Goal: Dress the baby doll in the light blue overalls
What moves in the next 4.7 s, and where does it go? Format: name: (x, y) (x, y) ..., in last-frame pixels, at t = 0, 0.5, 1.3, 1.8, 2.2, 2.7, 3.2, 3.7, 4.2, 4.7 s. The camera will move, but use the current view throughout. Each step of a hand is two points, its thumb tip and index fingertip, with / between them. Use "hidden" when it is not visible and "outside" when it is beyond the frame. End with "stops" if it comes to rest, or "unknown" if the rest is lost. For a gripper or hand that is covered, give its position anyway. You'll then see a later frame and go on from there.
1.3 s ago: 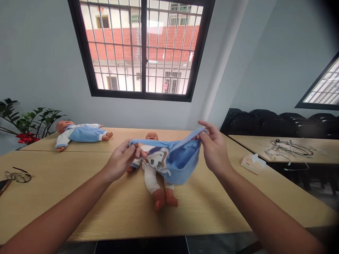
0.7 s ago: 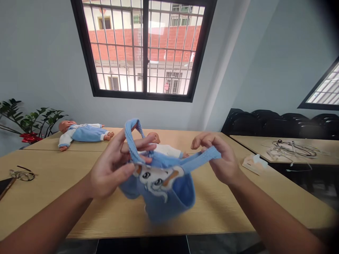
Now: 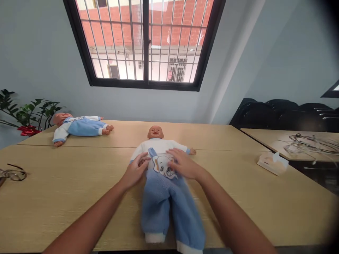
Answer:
light blue overalls: (168, 194) (168, 194) (167, 194) (167, 193) (167, 190) (170, 194) (185, 215) (183, 222) (182, 216) (180, 210)
left hand: (149, 160)/(148, 152) (161, 177)/(156, 176) (155, 166)/(159, 165) (157, 177)/(159, 181) (153, 174)/(161, 174) (151, 183)/(157, 176) (165, 239)/(170, 227) (170, 250)/(175, 243) unknown
right hand: (170, 162)/(167, 153) (166, 166)/(168, 169) (162, 180)/(155, 171) (165, 172)/(158, 167) (163, 179)/(156, 165) (166, 188)/(153, 173) (164, 166)/(163, 179) (157, 177)/(160, 161) (167, 159)/(166, 151) (176, 182)/(163, 161)

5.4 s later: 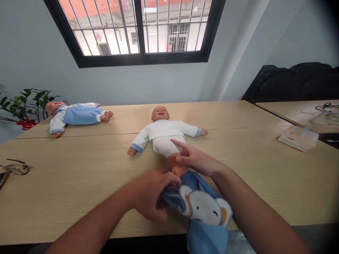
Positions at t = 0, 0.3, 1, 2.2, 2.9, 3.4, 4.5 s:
light blue overalls: (201, 208) (196, 207) (182, 203) (169, 189) (171, 167) (174, 163) (177, 167)
baby doll in white top: (167, 141) (168, 141) (170, 139) (170, 139) (169, 138) (173, 140) (175, 136)
left hand: (167, 211)/(181, 188) (170, 190)/(173, 172) (158, 160)/(147, 170) (165, 163)/(161, 151) (159, 161)/(155, 150) (152, 186)/(152, 183) (169, 169)/(168, 149)
right hand: (173, 158)/(170, 140) (171, 166)/(167, 142) (170, 158)/(169, 138) (175, 147)/(160, 145) (178, 156)/(173, 158) (193, 131)/(188, 130) (185, 149)/(177, 138)

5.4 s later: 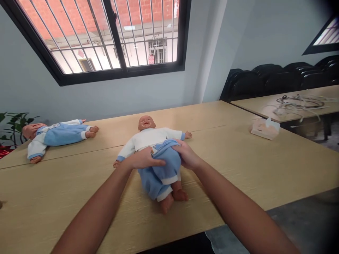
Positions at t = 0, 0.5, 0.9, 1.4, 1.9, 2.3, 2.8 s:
light blue overalls: (162, 169) (161, 169) (159, 164) (161, 168) (174, 181) (170, 166) (172, 162)
left hand: (164, 161)/(165, 151) (165, 171)/(167, 157) (154, 148)/(151, 147) (161, 159)/(170, 149) (173, 180)/(180, 181) (165, 158)/(167, 161) (168, 163)/(174, 154)
right hand: (170, 144)/(164, 142) (169, 150)/(164, 146) (176, 144)/(173, 147) (170, 158)/(164, 147) (175, 142)/(171, 137) (168, 145)/(173, 137) unknown

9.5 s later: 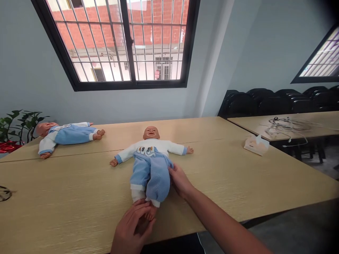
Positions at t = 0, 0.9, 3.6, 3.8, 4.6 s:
light blue overalls: (151, 171) (154, 175) hidden (164, 172) (164, 177)
baby doll in white top: (151, 158) (155, 163) (163, 164) (161, 164) (162, 167)
left hand: (150, 218)/(151, 210) (153, 247)/(153, 236) (166, 219)/(174, 214) (169, 213)/(170, 209) (173, 225)/(178, 238)
right hand: (164, 165)/(164, 166) (168, 187)/(168, 177) unknown

